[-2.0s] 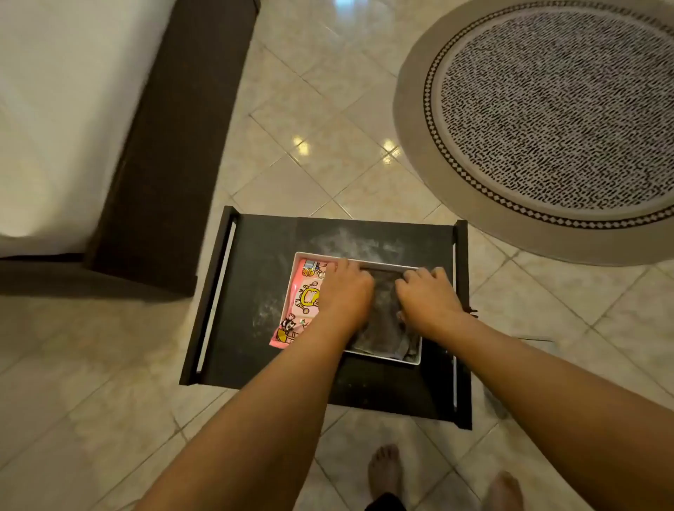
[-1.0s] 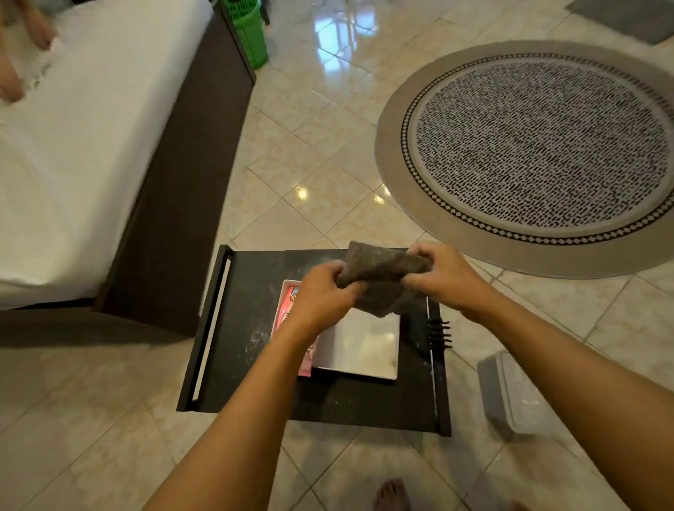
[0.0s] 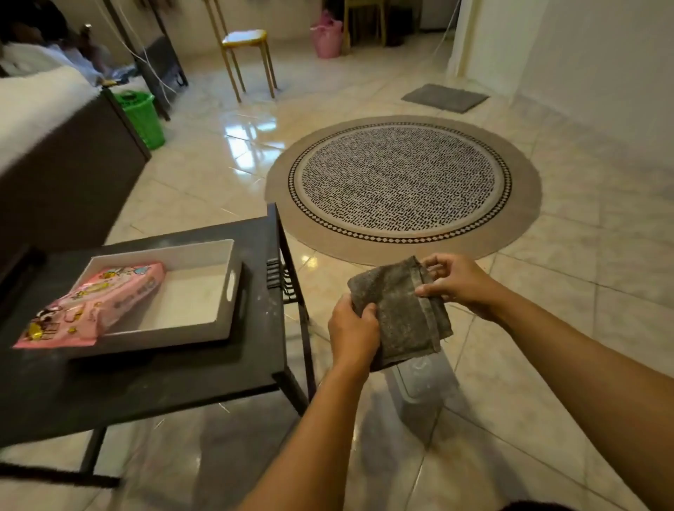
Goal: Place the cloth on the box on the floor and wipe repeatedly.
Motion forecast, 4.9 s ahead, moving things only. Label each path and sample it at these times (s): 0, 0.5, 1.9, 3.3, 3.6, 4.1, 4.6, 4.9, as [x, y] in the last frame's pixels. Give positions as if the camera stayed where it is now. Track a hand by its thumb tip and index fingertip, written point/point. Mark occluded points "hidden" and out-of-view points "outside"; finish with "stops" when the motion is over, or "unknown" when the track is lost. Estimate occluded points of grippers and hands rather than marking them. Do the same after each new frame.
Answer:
folded dark grey cloth: [401, 313] [418, 370] [401, 359] [401, 369] [394, 349] [392, 346] [395, 346] [391, 351]
small light grey lidded bin: [423, 388] [423, 388] [410, 374] [403, 369] [405, 377] stops
left hand: [370, 299]/[369, 291] [386, 354]/[388, 341] [434, 365]/[408, 324] [432, 362]/[420, 334] [418, 335]/[409, 310] [416, 331]/[406, 307] [420, 333]/[409, 308] [414, 341]/[403, 315]
right hand: [418, 295]/[416, 273] [445, 360]/[442, 333] [435, 353]/[428, 323] [432, 355]/[426, 324] [432, 354]/[426, 322] [431, 352]/[425, 323] [431, 353]/[425, 322] [426, 347]/[420, 310]

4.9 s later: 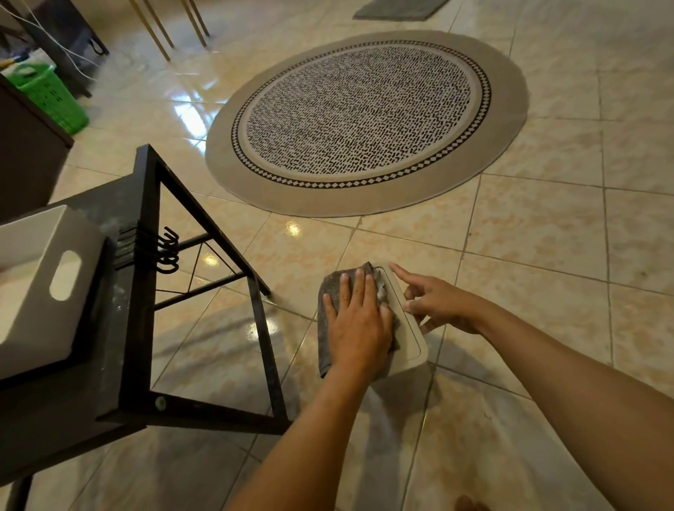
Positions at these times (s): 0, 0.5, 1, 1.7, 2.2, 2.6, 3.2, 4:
folded dark grey cloth: [356, 320] [358, 328] [360, 334] [347, 314] [354, 347] [359, 363] [364, 339] [365, 329]
small light grey lidded bin: [388, 337] [383, 334] [377, 331] [380, 331] [374, 326] [373, 324] [374, 324] [376, 328]
left hand: [382, 302]/[366, 270] [391, 311]/[373, 279] [397, 319]/[381, 286] [372, 295]/[357, 266] [380, 344]/[367, 309] [391, 363]/[379, 328] [400, 324]/[381, 289] [380, 312]/[368, 281]

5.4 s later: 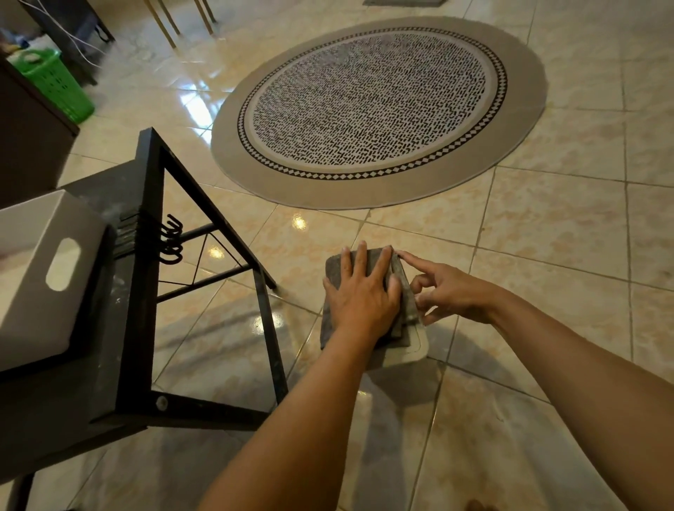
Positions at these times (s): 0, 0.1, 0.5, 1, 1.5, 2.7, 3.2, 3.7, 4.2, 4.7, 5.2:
folded dark grey cloth: [365, 299] [367, 302] [365, 298] [367, 304] [367, 314] [373, 336] [371, 334] [370, 320] [368, 306] [364, 296] [367, 302]
left hand: [394, 276]/[385, 243] [395, 280]/[385, 245] [391, 271]/[379, 240] [395, 280]/[382, 246] [396, 294]/[384, 258] [406, 311]/[392, 274] [411, 307]/[392, 270] [409, 286]/[395, 253] [388, 288]/[371, 253] [390, 280]/[380, 245] [388, 280]/[373, 249]
right hand: [415, 303]/[395, 249] [416, 305]/[394, 252] [416, 306]/[393, 254] [414, 306]/[395, 256] [411, 309]/[396, 258] [414, 308]/[397, 258] [411, 305]/[399, 257] [406, 305]/[395, 256] [401, 305]/[385, 263] [405, 307]/[393, 259] [408, 307]/[399, 258]

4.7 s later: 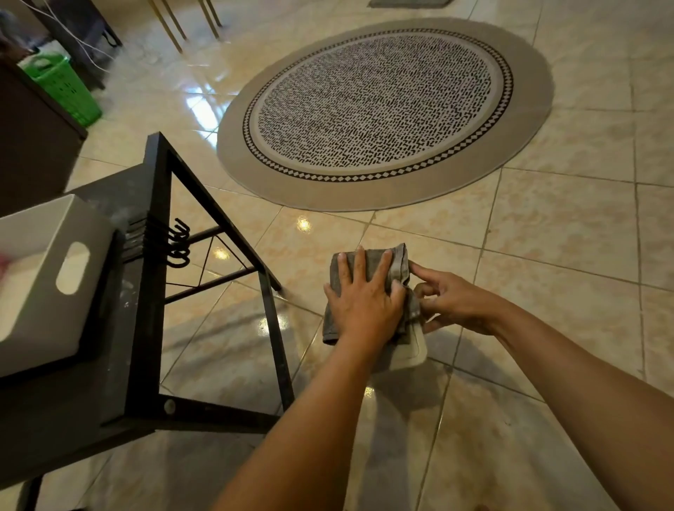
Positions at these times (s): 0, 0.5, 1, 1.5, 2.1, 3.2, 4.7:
folded dark grey cloth: [370, 297] [373, 303] [371, 313] [364, 321] [354, 311] [359, 318] [345, 317]
small light grey lidded bin: [390, 341] [392, 339] [396, 343] [392, 318] [399, 322] [383, 329] [378, 319]
left hand: [396, 281]/[386, 246] [394, 282]/[379, 250] [392, 295]/[378, 262] [383, 304]/[374, 271] [382, 301]/[378, 269] [399, 311]/[385, 274] [381, 298]/[358, 266]
right hand: [411, 309]/[399, 260] [414, 309]/[405, 260] [390, 259]/[373, 253] [409, 264]/[395, 254] [446, 322]/[418, 263] [414, 294]/[398, 271] [417, 289]/[402, 265]

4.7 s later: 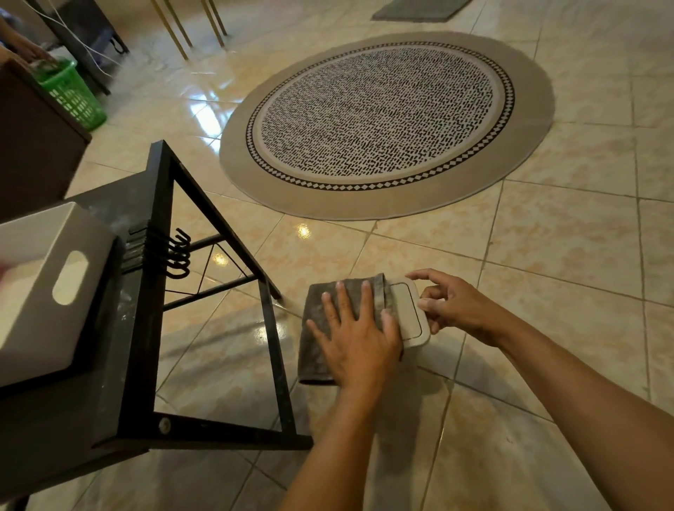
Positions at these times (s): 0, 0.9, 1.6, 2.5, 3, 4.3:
folded dark grey cloth: [347, 330] [337, 333] [369, 328] [370, 335] [369, 332] [351, 317]
small light grey lidded bin: [379, 332] [376, 332] [359, 336] [362, 341] [360, 339] [389, 331]
left hand: [383, 311]/[360, 278] [369, 307]/[347, 277] [408, 307]/[388, 273] [411, 315]/[389, 281] [410, 314]/[388, 279] [393, 309]/[383, 274]
right hand: [419, 302]/[404, 278] [414, 303]/[397, 278] [416, 304]/[400, 278] [416, 307]/[399, 282] [416, 306]/[402, 281] [415, 282]/[404, 284]

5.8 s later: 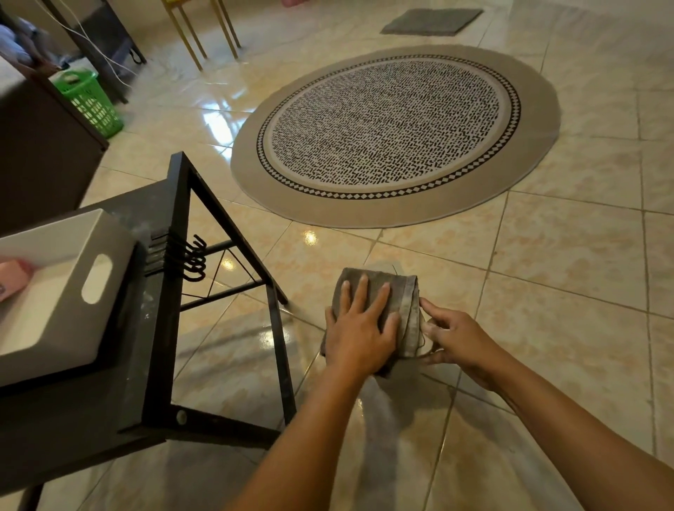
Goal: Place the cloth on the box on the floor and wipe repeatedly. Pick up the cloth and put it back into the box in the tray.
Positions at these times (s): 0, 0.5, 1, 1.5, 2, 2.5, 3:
folded dark grey cloth: [372, 318] [378, 312] [369, 301] [206, 167] outside outside [21, 293]
left hand: [397, 313]/[384, 280] [350, 284]/[308, 286] [342, 278]/[341, 273] [124, 116]/[120, 96] outside outside outside/[3, 294]
right hand: [422, 324]/[415, 297] [425, 296]/[421, 288] [381, 284]/[399, 267] [250, 139]/[263, 74] outside [33, 267]/[35, 250] [47, 327]/[82, 277]

